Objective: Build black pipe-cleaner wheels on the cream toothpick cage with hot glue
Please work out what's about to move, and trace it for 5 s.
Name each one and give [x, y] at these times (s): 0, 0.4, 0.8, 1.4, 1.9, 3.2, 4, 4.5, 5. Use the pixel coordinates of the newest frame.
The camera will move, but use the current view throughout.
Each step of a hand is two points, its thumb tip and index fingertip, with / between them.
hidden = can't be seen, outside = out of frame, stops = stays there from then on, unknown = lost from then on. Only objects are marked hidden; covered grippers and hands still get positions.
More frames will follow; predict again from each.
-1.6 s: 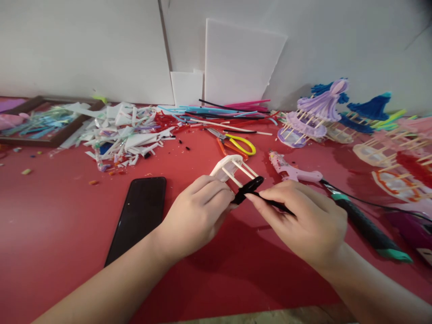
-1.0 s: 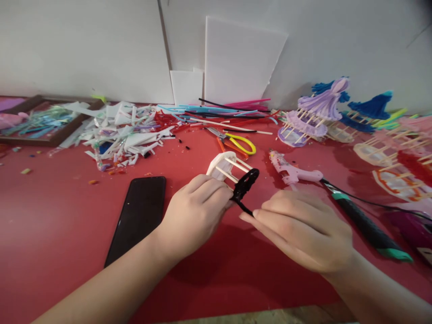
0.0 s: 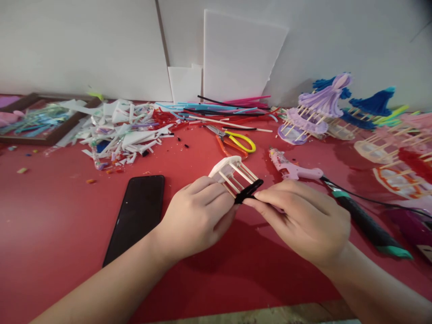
long black pipe cleaner: [273, 206] [277, 200] [280, 193] [281, 192] [264, 196] [295, 223] [293, 228] [295, 230] [283, 213]
left hand: [235, 205]/[231, 210] [233, 204]/[228, 211] [231, 203]/[227, 210] [232, 204]/[228, 211] [236, 205]/[232, 206] [237, 208]/[231, 212] [233, 200]/[228, 200] [228, 195]/[227, 200] [228, 196]/[227, 199]
right hand: [253, 198]/[257, 203] [262, 192]/[263, 198] [262, 190]/[260, 190] [264, 189]/[263, 191] [266, 192]/[264, 198] [256, 183]/[255, 180] [254, 186]/[261, 188] [258, 185]/[255, 182] [259, 186]/[256, 184]

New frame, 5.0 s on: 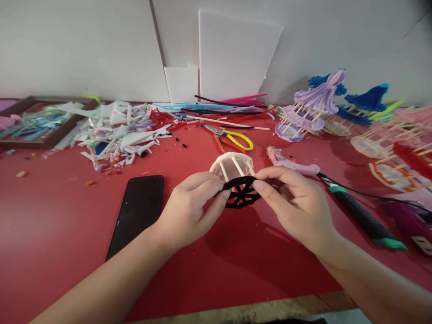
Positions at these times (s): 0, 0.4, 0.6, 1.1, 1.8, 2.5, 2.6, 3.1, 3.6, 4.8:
cream toothpick cage with black wheel: [236, 180] [235, 179] [235, 179] [235, 182] [236, 184] [235, 189] stops
long black pipe cleaner: [279, 209] [270, 195] [271, 195] [272, 195] [270, 202] [274, 198] stops
left hand: [226, 193]/[224, 197] [231, 197]/[232, 189] [232, 196]/[232, 195] [234, 198]/[233, 194] [232, 197]/[232, 195] [212, 173]/[211, 176] [212, 172]/[210, 175] [194, 158]/[192, 167] [191, 162]/[190, 169] [201, 159]/[204, 161]
right hand: [255, 183]/[253, 181] [253, 191]/[249, 191] [254, 191]/[248, 192] [256, 189]/[249, 191] [253, 196]/[244, 198] [258, 191]/[249, 193] [259, 190]/[249, 192] stops

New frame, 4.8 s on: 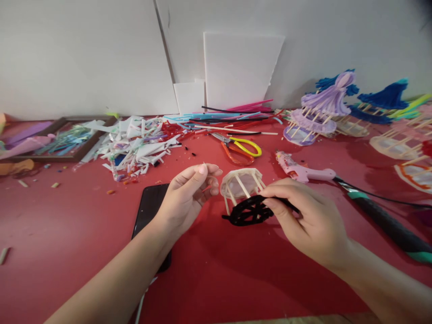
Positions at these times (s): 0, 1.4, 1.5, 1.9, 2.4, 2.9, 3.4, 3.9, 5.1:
cream toothpick cage with black wheel: [244, 196] [248, 193] [248, 194] [259, 183] [257, 192] [251, 193] [247, 191] [247, 189] [244, 186]
long black pipe cleaner: [286, 202] [278, 201] [278, 201] hidden hidden hidden hidden [281, 264] [313, 230]
pink hot glue gun: [300, 171] [300, 171] [300, 171] [300, 171] [300, 171] [300, 171] [300, 171] [300, 171] [325, 198]
left hand: [212, 168]/[214, 169] [245, 226]/[259, 208] [246, 227]/[257, 201] [231, 200]/[225, 214] [225, 185]/[231, 179] [247, 209]/[255, 205] [241, 200]/[243, 203] [235, 195]/[236, 197] [235, 192]/[235, 185]
right hand: [268, 198]/[261, 196] [272, 203]/[255, 206] [273, 203]/[255, 206] [285, 186]/[274, 184] [281, 192]/[267, 195] [267, 203]/[262, 197] [270, 205]/[266, 205] [265, 215]/[259, 215] [297, 190]/[295, 192]

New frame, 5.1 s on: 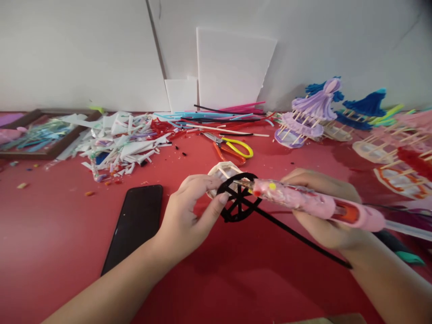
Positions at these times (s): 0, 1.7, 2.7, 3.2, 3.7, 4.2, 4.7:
long black pipe cleaner: [302, 237] [304, 234] [302, 224] [301, 221] [308, 214] [307, 230] [278, 222]
pink hot glue gun: [314, 203] hidden [320, 185] [317, 183] [321, 179] [287, 178] [289, 177]
left hand: [225, 196]/[225, 189] [224, 196]/[221, 193] [218, 192]/[218, 189] [217, 190]/[217, 188] [214, 188]/[214, 187] [214, 191]/[216, 191] [224, 202]/[228, 202]

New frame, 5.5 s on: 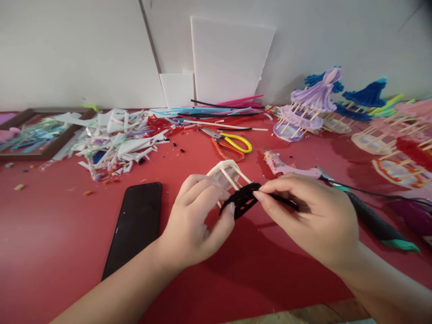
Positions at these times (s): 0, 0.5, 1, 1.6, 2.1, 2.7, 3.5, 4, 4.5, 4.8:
cream toothpick cage with black wheel: [234, 187] [236, 190] [237, 192] [231, 192] [228, 191] [232, 193] [236, 188] [254, 190] [243, 199] [241, 198]
long black pipe cleaner: [282, 199] [282, 200] [278, 196] [265, 196] [271, 206] [279, 213] [289, 222] hidden hidden hidden
left hand: [228, 206]/[231, 208] [231, 204]/[232, 208] [232, 210]/[238, 194] [225, 198]/[229, 198] [218, 192]/[222, 193] [218, 199]/[229, 194] [216, 189]/[227, 179] [235, 211]/[242, 198] [239, 213]/[245, 210] [234, 208]/[234, 208]
right hand: [262, 190]/[263, 196] [260, 192]/[264, 195] [259, 195]/[255, 192] [261, 196]/[255, 192] [265, 199]/[254, 205] [256, 192]/[257, 190] [256, 183]/[249, 179] [275, 191]/[263, 190] [257, 203]/[256, 194] [263, 202]/[261, 203]

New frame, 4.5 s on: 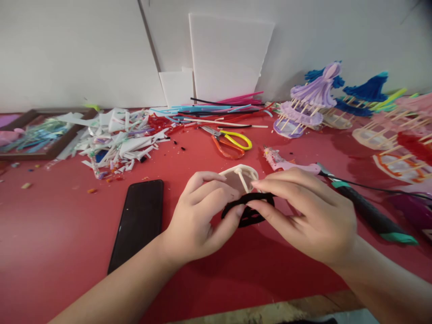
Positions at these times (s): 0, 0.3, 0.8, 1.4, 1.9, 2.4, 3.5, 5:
cream toothpick cage with black wheel: [242, 193] [240, 193] [241, 191] [242, 190] [242, 189] [243, 190] [251, 210] [243, 203]
long black pipe cleaner: hidden hidden hidden [280, 208] hidden hidden [345, 255] hidden
left hand: [238, 207]/[244, 204] [233, 203]/[233, 203] [232, 198]/[229, 201] [232, 201]/[238, 199] [233, 200]/[240, 193] [231, 202]/[242, 196] [237, 192]/[243, 203] [224, 191]/[226, 187]
right hand: [256, 197]/[254, 189] [261, 196]/[260, 197] [259, 205]/[258, 210] [262, 200]/[260, 209] [256, 218]/[255, 221] [252, 226]/[252, 231] [258, 209]/[250, 210] [271, 212]/[263, 224]

